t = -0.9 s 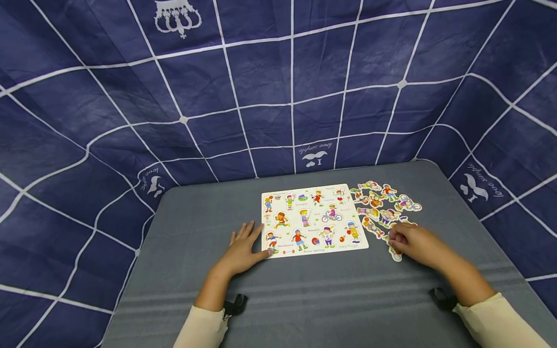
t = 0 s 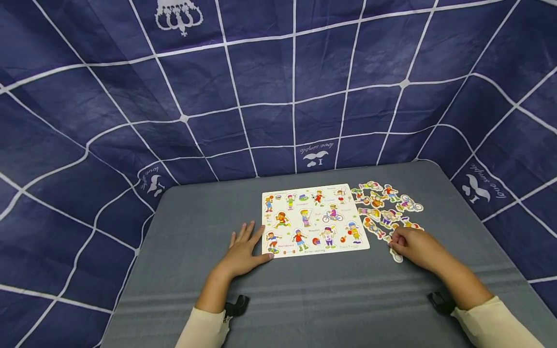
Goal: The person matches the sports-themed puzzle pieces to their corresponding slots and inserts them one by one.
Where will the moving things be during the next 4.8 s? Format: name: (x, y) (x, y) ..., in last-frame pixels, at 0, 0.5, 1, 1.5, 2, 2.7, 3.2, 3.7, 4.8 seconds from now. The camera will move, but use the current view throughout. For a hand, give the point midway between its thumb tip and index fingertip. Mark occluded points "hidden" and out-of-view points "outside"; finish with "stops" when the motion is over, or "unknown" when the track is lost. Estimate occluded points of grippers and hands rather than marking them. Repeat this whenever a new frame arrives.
table tennis player puzzle piece: (396, 250) (397, 250) (392, 237) (385, 231) (377, 220) (359, 207) (349, 201) (342, 198) (339, 196)
right hand: (393, 247) (395, 246) (390, 240) (385, 232) (374, 221) (360, 210) (350, 204) (341, 198) (337, 196)

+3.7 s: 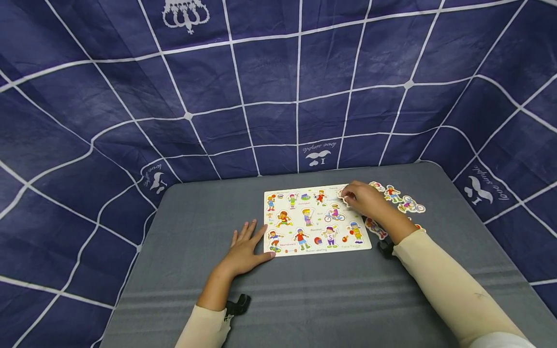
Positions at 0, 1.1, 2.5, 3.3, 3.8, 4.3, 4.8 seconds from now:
right hand: (343, 198) (339, 196) (348, 188) (363, 201) (371, 212) (377, 227) (377, 231)

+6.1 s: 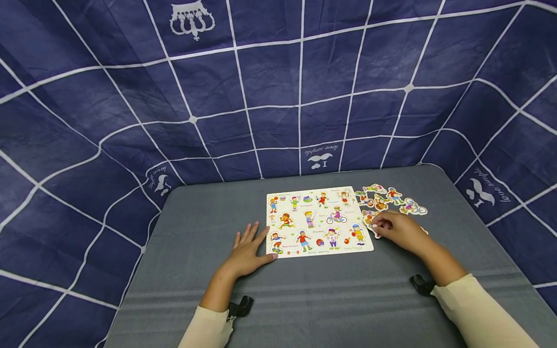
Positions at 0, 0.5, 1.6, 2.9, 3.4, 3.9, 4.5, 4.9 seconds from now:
basketball player puzzle piece: (372, 225) (365, 222) (345, 216) (312, 212) (299, 210) (286, 208) (279, 205) (275, 204)
right hand: (375, 230) (366, 225) (343, 220) (308, 214) (296, 213) (282, 211) (275, 209) (274, 209)

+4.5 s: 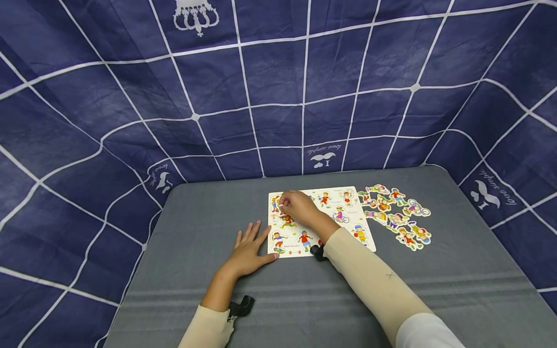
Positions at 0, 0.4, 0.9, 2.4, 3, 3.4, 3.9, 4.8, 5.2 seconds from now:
right hand: (277, 209) (276, 208) (273, 206) (273, 201) (283, 195) (295, 196) (315, 199) (352, 208) (373, 211)

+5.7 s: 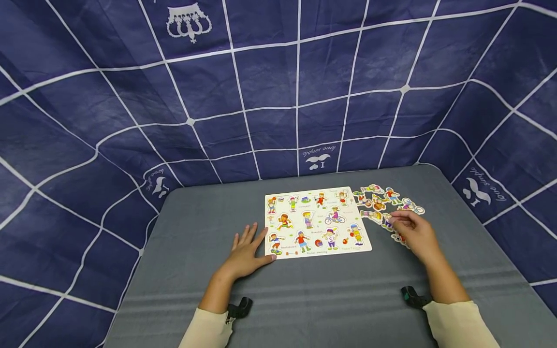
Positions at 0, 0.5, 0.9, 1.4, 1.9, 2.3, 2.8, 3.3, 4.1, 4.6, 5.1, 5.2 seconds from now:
soccer player puzzle piece: (401, 239) (401, 239) (401, 239) (401, 239) (402, 237) (402, 236) (399, 232) (395, 227) (382, 216) (374, 213) (366, 209) (363, 208)
right hand: (392, 218) (402, 225) (403, 232) (403, 238) (404, 239) (403, 239) (401, 232) (396, 227) (381, 214) (375, 212) (366, 209) (363, 209)

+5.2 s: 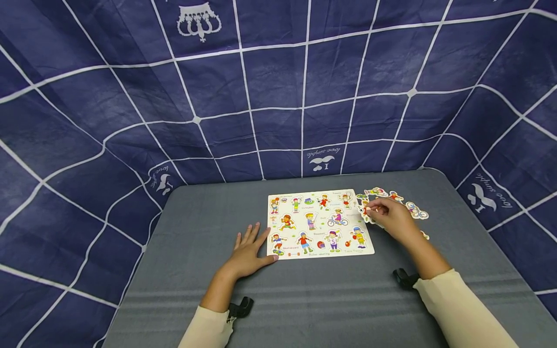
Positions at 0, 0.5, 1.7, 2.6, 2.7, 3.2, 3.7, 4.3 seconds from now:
soccer player puzzle piece: (367, 211) (354, 206) (328, 201) (325, 201) stops
right hand: (367, 211) (353, 206) (327, 198) (323, 200) (323, 201) (322, 202) (323, 201) (328, 194)

